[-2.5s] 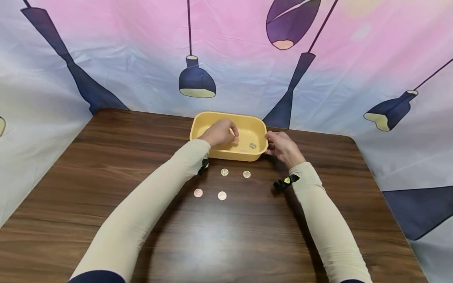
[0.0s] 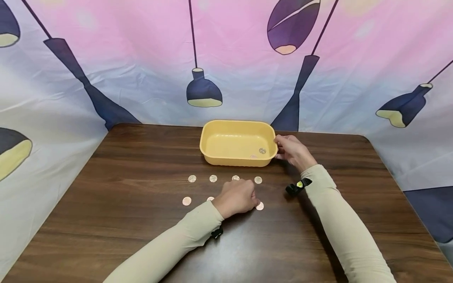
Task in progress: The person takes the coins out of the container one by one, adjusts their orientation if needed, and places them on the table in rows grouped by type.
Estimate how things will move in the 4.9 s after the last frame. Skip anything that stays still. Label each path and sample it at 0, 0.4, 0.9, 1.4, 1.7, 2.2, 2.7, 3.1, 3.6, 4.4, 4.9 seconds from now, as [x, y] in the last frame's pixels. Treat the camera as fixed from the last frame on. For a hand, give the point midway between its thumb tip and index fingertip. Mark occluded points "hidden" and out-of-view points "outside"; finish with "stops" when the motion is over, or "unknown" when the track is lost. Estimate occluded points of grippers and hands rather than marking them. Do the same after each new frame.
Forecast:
left hand: [246, 204] [247, 203] [248, 198] [229, 158] [210, 137] [197, 134] stops
right hand: [268, 142] [268, 141] [269, 142] [268, 141] [268, 141] [268, 142] [268, 139] [266, 136] [257, 146] [258, 150] [256, 147]

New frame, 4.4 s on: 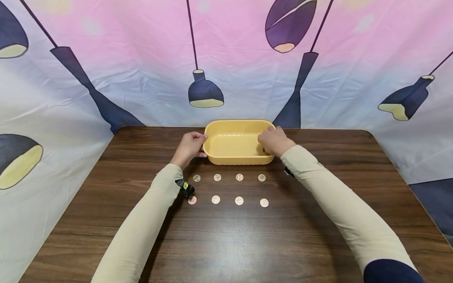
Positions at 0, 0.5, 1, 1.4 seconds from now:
right hand: [261, 148] [258, 145] [255, 139] unknown

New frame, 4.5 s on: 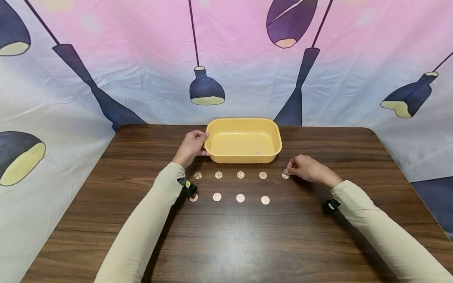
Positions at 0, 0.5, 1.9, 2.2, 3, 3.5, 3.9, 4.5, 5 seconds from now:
copper coin: [258, 153] [258, 153] hidden [257, 152] [253, 144] [252, 145] [249, 145] [248, 145] [247, 137]
right hand: [282, 174] [280, 154] [243, 150] [249, 150] [248, 144] [249, 147] [246, 146] [244, 146] [243, 138]

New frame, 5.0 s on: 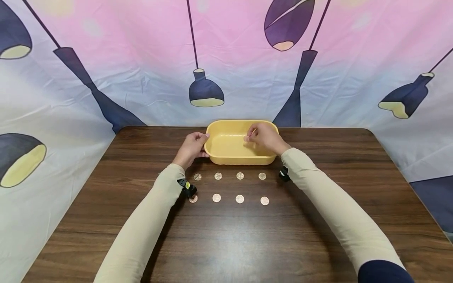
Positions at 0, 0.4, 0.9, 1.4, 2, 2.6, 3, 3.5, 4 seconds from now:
copper coin: [246, 138] [263, 138] [282, 170] [294, 198] [289, 200] stops
right hand: [242, 139] [257, 139] [280, 169] [291, 195] [286, 198] stops

